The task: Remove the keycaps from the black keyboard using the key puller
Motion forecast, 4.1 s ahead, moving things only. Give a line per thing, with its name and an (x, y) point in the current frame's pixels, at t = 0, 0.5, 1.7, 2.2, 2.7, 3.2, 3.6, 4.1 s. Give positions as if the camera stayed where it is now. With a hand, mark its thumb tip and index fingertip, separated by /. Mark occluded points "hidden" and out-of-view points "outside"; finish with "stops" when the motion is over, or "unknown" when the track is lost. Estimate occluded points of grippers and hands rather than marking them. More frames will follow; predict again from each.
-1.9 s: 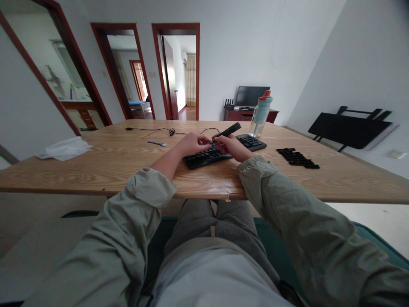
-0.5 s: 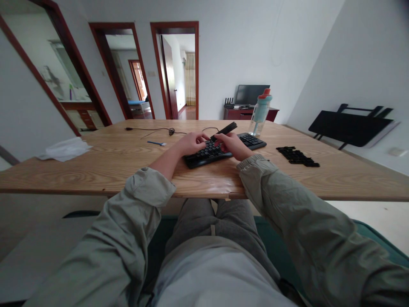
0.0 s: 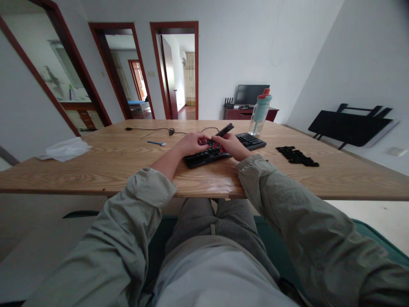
right hand: (212, 137)/(213, 143) (213, 136)/(214, 142) (214, 136)/(216, 143) (213, 134)/(217, 143) (213, 134)/(218, 143) (215, 133)/(220, 141) stops

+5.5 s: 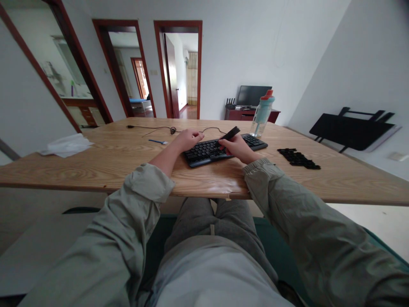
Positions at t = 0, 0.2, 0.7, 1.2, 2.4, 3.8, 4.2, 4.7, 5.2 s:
black key puller: (229, 135) (229, 135) (226, 132) (220, 132) (218, 130) (220, 142) (215, 133) stops
left hand: (204, 136)/(201, 142) (204, 137)/(201, 142) (205, 142)/(203, 144) (206, 143)/(203, 145) (205, 144)/(203, 146) (201, 153)/(205, 153) stops
right hand: (219, 141)/(219, 143) (218, 142)/(218, 142) (216, 141)/(216, 142) (214, 140)/(213, 142) (211, 140)/(213, 143) (210, 150)/(211, 152) (206, 146)/(209, 147) (202, 148)/(207, 149) (203, 149)/(206, 147)

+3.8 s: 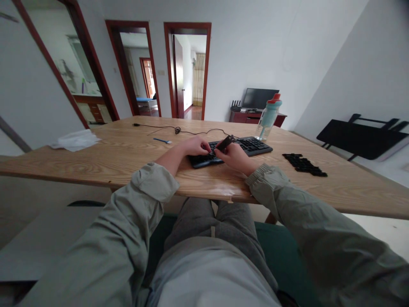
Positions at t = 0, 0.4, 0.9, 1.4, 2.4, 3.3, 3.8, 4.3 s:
black key puller: (224, 143) (219, 135) (219, 134) (218, 135) (218, 124) (234, 134) (214, 131) (201, 139)
left hand: (205, 154)/(209, 154) (204, 154)/(209, 155) (203, 154)/(208, 156) (202, 154)/(209, 155) (209, 159)/(206, 157) (222, 148)/(222, 142) (209, 134)/(206, 130) (201, 126)/(200, 125)
right hand: (215, 152)/(215, 153) (211, 147)/(214, 149) (206, 149)/(211, 150) (208, 150)/(210, 149) (208, 143)/(211, 146) (220, 131)/(218, 151) (222, 155)/(225, 155) (229, 156)/(229, 155)

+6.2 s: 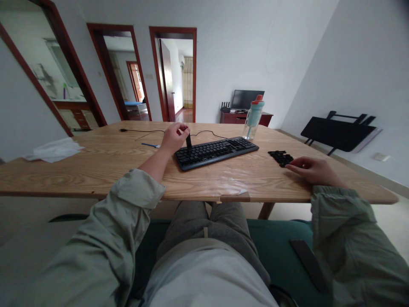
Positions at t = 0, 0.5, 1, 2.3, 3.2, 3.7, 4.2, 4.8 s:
right hand: (286, 166)/(291, 167) (286, 169)/(290, 170) (289, 169)/(289, 167) (274, 159)/(269, 155) (286, 144)/(281, 141) unknown

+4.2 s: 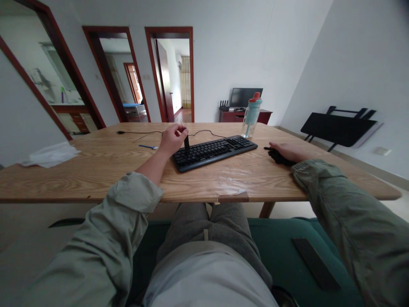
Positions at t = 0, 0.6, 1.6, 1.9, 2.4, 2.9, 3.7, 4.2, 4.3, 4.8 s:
black key puller: (186, 141) (186, 141) (194, 136) (191, 136) (191, 138) (191, 138) (195, 142) stops
left hand: (187, 131)/(185, 132) (187, 131)/(185, 132) (197, 144)/(197, 141) (193, 141)/(191, 139) (191, 143)/(191, 140) (191, 143)/(189, 142) (194, 148)/(194, 144) (195, 150)/(194, 149) stops
right hand: (269, 143)/(270, 150) (264, 154)/(264, 150) (197, 142)/(195, 121) (205, 140)/(203, 121) (208, 143)/(204, 133) (206, 146)/(204, 141) (204, 149)/(206, 149) (208, 144)/(209, 143) (208, 144)/(209, 143) (208, 142)/(210, 140)

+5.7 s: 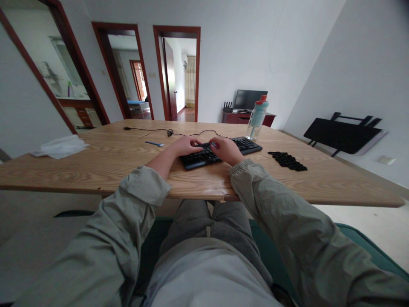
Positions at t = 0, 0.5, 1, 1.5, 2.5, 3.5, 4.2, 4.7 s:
black key puller: (203, 145) (203, 145) (203, 145) (203, 145) (203, 145) (203, 145) (196, 143) (173, 136)
left hand: (203, 150)/(202, 147) (203, 150)/(202, 146) (203, 150)/(202, 147) (203, 150)/(201, 147) (203, 150)/(201, 147) (203, 150)/(202, 147) (196, 148)/(197, 144) (173, 139)/(174, 134)
right hand: (212, 147)/(209, 144) (214, 146)/(212, 142) (214, 145)/(212, 143) (214, 146)/(212, 143) (214, 146)/(212, 143) (214, 146)/(212, 143) (223, 146)/(220, 142) (213, 149)/(210, 149)

